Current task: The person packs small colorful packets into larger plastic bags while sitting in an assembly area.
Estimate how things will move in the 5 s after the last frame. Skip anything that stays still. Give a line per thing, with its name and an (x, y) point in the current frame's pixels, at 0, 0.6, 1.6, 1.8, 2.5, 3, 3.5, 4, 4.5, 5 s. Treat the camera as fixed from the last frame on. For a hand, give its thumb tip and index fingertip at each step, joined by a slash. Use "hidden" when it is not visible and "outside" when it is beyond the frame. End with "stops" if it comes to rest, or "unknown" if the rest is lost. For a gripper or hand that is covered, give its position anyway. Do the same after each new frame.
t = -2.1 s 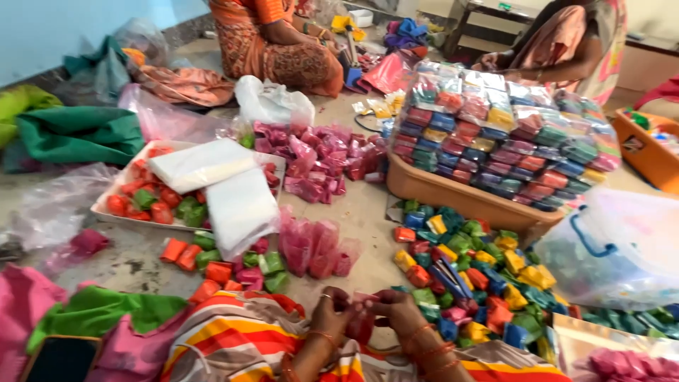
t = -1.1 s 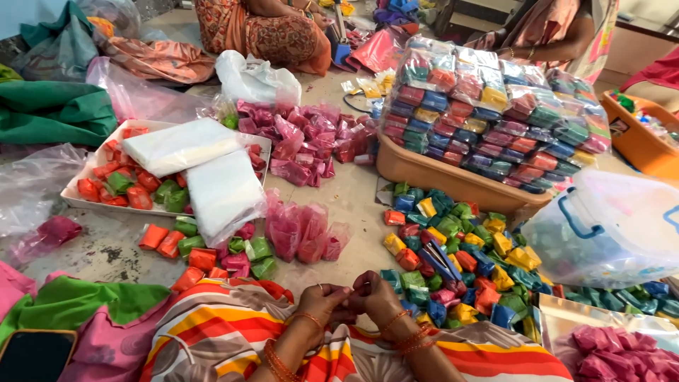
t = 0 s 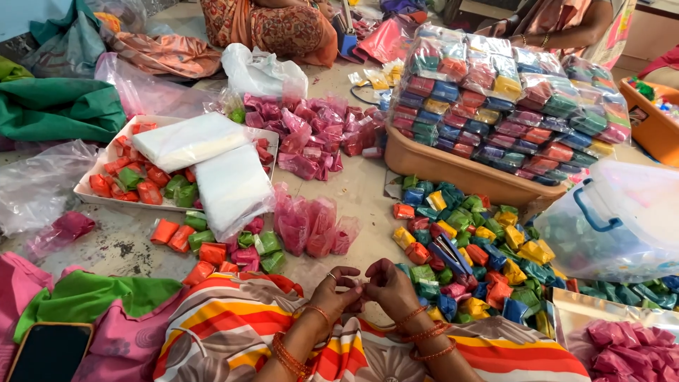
clear pouch of reddish-pink powder: (359, 296) (359, 292) (362, 286) (363, 287) (359, 296) (359, 299) (355, 289) (407, 218) (345, 262) (340, 276)
left hand: (361, 287)/(359, 276) (334, 282)/(337, 276) (351, 290)/(354, 279) (353, 293)/(362, 288) (350, 276)/(351, 272) (349, 285)/(350, 287) (354, 272)/(352, 274) (318, 262)/(305, 249) (307, 256)/(320, 267) (313, 259)/(330, 262)
right hand: (363, 288)/(368, 276) (372, 285)/(376, 276) (377, 281)/(379, 274) (376, 281)/(376, 274) (359, 311)/(350, 298) (384, 293)/(377, 291) (367, 294)/(363, 290) (410, 223)/(405, 216) (358, 262)/(355, 262) (352, 266)/(351, 270)

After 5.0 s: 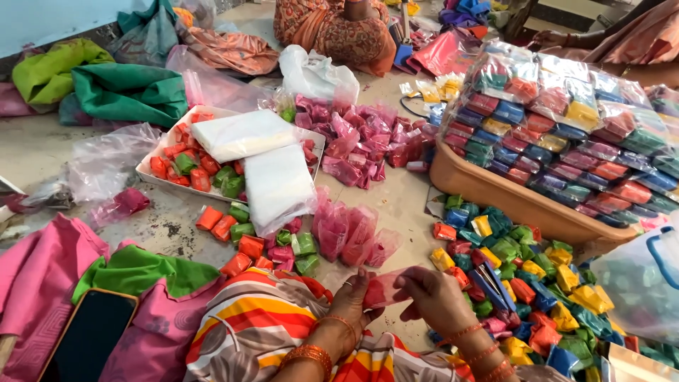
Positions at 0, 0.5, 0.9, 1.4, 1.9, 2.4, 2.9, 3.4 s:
clear pouch of reddish-pink powder: (383, 290) (412, 276) (382, 287) (395, 281) (402, 287) (376, 298) (393, 292) (382, 301)
left hand: (358, 269)/(372, 274) (341, 271)/(355, 279) (344, 268)/(368, 284) (342, 266)/(361, 274) (338, 272)/(352, 281) (344, 266)/(371, 282) (337, 275)/(353, 286) (347, 266)/(374, 280)
right hand: (399, 282)/(397, 286) (416, 285)/(417, 276) (410, 297)/(399, 290) (416, 279)/(404, 268) (409, 287)/(402, 284) (395, 294)/(393, 290) (401, 295)/(400, 294) (396, 310)/(396, 300)

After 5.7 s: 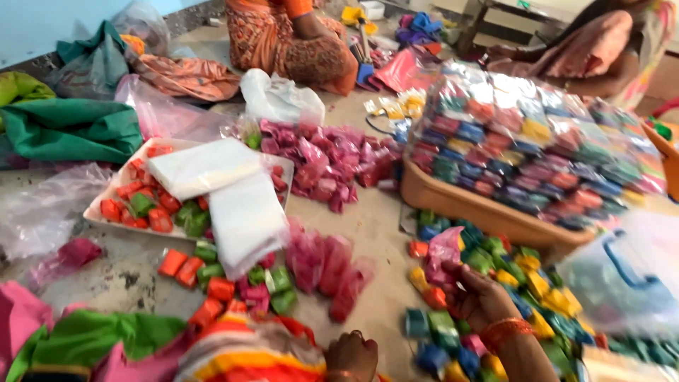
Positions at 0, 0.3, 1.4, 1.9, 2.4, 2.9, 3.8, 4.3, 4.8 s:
clear pouch of magenta powder: (442, 258) (457, 285) (382, 332) (400, 352) (396, 366) (386, 367) (387, 362) (388, 363) (395, 374)
left hand: (369, 371)/(362, 370) outside (381, 333)/(381, 327) (398, 363)/(402, 351) (397, 346)/(398, 354) (394, 343)/(382, 344) (384, 351)/(370, 336) (366, 347)/(365, 343) (392, 366)/(387, 355)
right hand: (467, 267)/(447, 266) (485, 293)/(462, 295) (489, 341)/(486, 314) (422, 330)/(419, 324) (396, 353)/(410, 352) (395, 353)/(395, 353) (396, 356)/(399, 351) (402, 357)/(397, 348) outside

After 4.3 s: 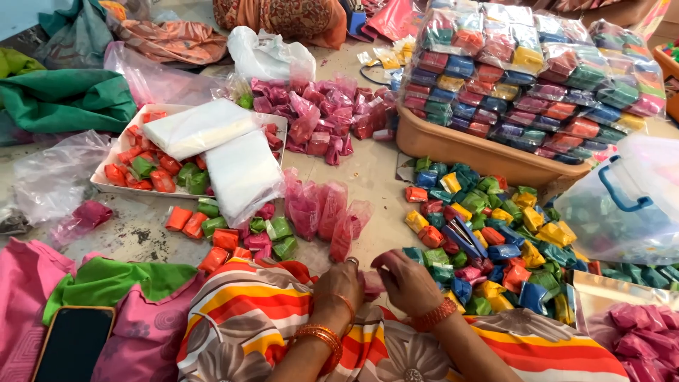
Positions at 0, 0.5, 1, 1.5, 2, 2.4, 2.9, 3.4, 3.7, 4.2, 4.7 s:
clear pouch of magenta powder: (371, 282) (379, 292) (383, 280) (383, 289) (411, 238) (373, 267) (367, 265) (370, 273) (361, 274) (370, 255) (372, 264)
left hand: (353, 273)/(352, 271) (375, 284)/(371, 277) (363, 293)/(367, 271) (368, 294)/(369, 290) (344, 270)/(346, 261) (337, 259)/(351, 275) (336, 251)/(352, 250) (317, 258)/(330, 263) (322, 258)/(352, 268) (321, 250)/(335, 260) (330, 254)/(347, 264)
right hand: (382, 273)/(377, 267) (378, 322)/(383, 311) (383, 315)/(394, 308) (392, 315)/(392, 310) (418, 246)/(418, 239) (385, 263)/(380, 261) (373, 271)/(371, 257) (376, 277)/(377, 267) (378, 278)/(371, 275) (392, 253)/(386, 252) (373, 261)/(372, 259)

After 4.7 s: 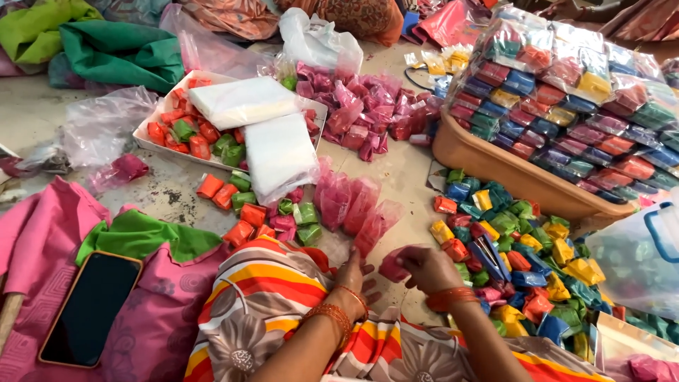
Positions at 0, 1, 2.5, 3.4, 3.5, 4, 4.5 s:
clear pouch of magenta powder: (398, 264) (429, 238) (410, 262) (395, 273) (386, 267) (407, 254) (394, 264)
left hand: (355, 247)/(368, 260) (353, 253)/(359, 253) (337, 248)/(354, 253) (347, 248)/(360, 257) (355, 248)/(374, 261) (348, 248)/(362, 256) (361, 244)/(374, 248)
right hand: (400, 262)/(397, 259) (437, 234)/(441, 229) (409, 279)/(412, 263) (402, 267)/(402, 268) (408, 270)/(404, 270) (418, 258)/(422, 253) (412, 267)/(410, 268)

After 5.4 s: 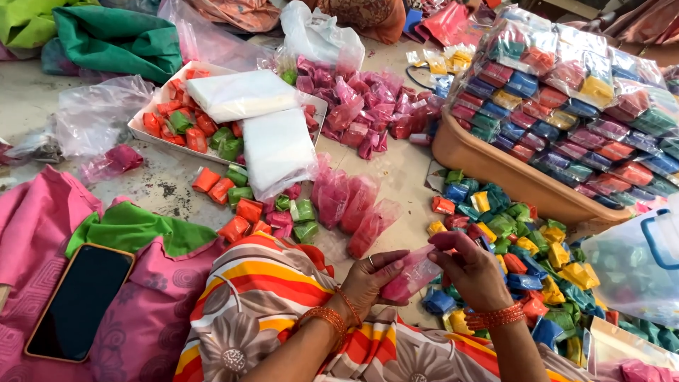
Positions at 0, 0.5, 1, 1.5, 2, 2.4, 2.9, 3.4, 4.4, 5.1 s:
clear pouch of magenta powder: (411, 274) (415, 285) (416, 297) (416, 303) (423, 293) (428, 285) (437, 286) (433, 286) (426, 289) (407, 267)
left hand: (399, 263)/(408, 255) (405, 272)/(415, 269) (407, 280)/(410, 277) (406, 286)/(418, 282) (414, 288)/(406, 276) (415, 283)/(413, 279) (427, 287)/(421, 282) (426, 277)/(423, 276) (422, 280)/(419, 279) (393, 253)/(398, 253)
right hand: (434, 257)/(432, 245) (428, 256)/(429, 247) (422, 260)/(420, 248) (419, 267)/(424, 263) (427, 258)/(433, 254) (436, 251)/(440, 249) (444, 249)/(448, 248) (441, 248)/(445, 248) (419, 278)/(420, 258) (433, 277)/(424, 262)

